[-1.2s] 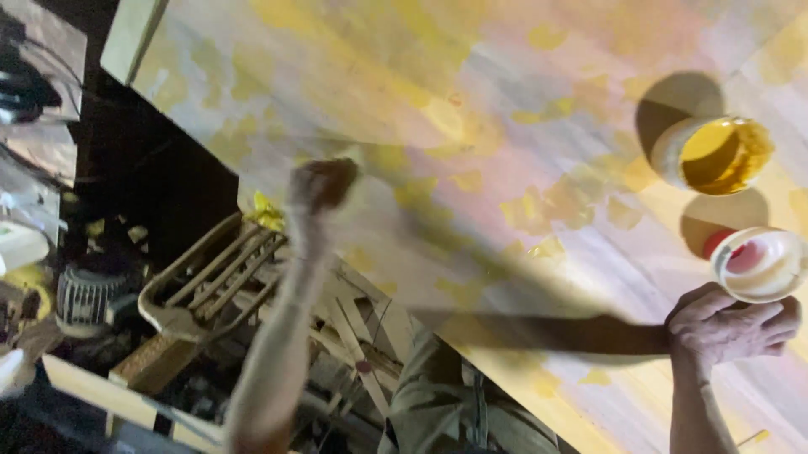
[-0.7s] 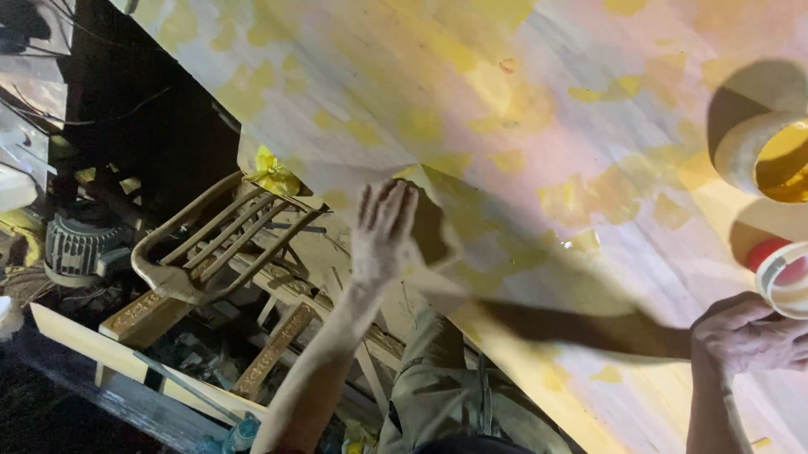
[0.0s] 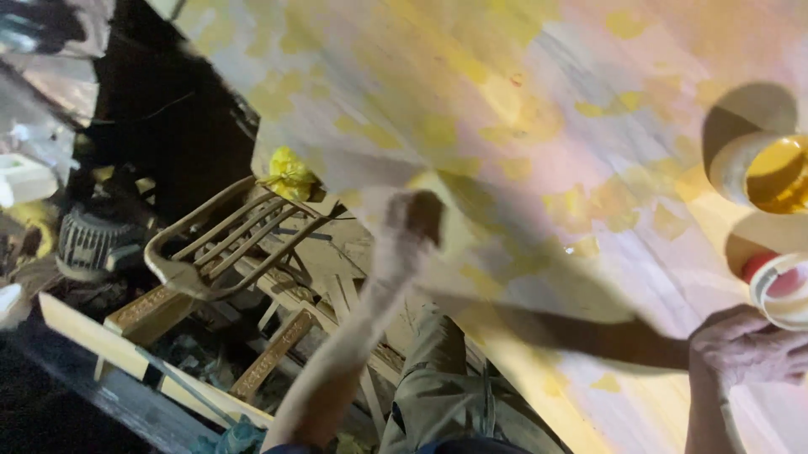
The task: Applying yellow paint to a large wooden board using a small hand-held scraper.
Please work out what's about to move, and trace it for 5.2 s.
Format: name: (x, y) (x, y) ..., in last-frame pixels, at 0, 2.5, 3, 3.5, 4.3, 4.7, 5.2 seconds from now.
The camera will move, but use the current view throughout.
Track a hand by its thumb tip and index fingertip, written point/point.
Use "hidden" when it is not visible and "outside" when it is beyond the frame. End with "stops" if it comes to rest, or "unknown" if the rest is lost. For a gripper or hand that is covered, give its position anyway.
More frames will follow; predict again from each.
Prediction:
pale yellow rectangular scraper: (439, 217) (309, 184) (451, 318) (529, 49) (687, 122) outside (712, 21)
left hand: (430, 210)/(432, 225) (292, 175)/(303, 169) (391, 259)/(379, 222) (524, 79)/(534, 64) (676, 119)/(708, 104) (781, 179)/outside (701, 43)/(742, 25)

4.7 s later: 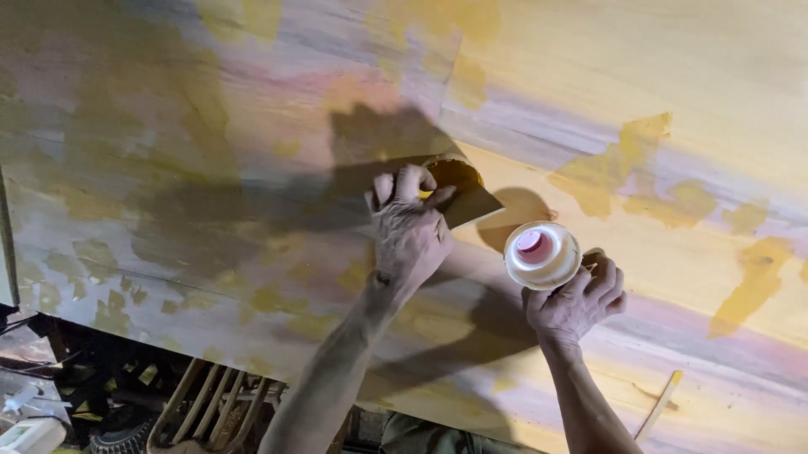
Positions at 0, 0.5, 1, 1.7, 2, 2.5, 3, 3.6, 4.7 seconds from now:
pale yellow rectangular scraper: (460, 204) (308, 149) (354, 188) (344, 195) (351, 207) (290, 127) (367, 202) (313, 136) (347, 188)
left hand: (441, 214)/(452, 196) (316, 163)/(331, 138) (321, 180)/(339, 151) (325, 194)/(339, 163) (335, 207)/(346, 178) (314, 149)/(319, 172) (346, 201)/(349, 181) (318, 157)/(310, 157) (353, 219)/(357, 174)
right hand: (550, 275)/(572, 270) (548, 276)/(585, 255) stops

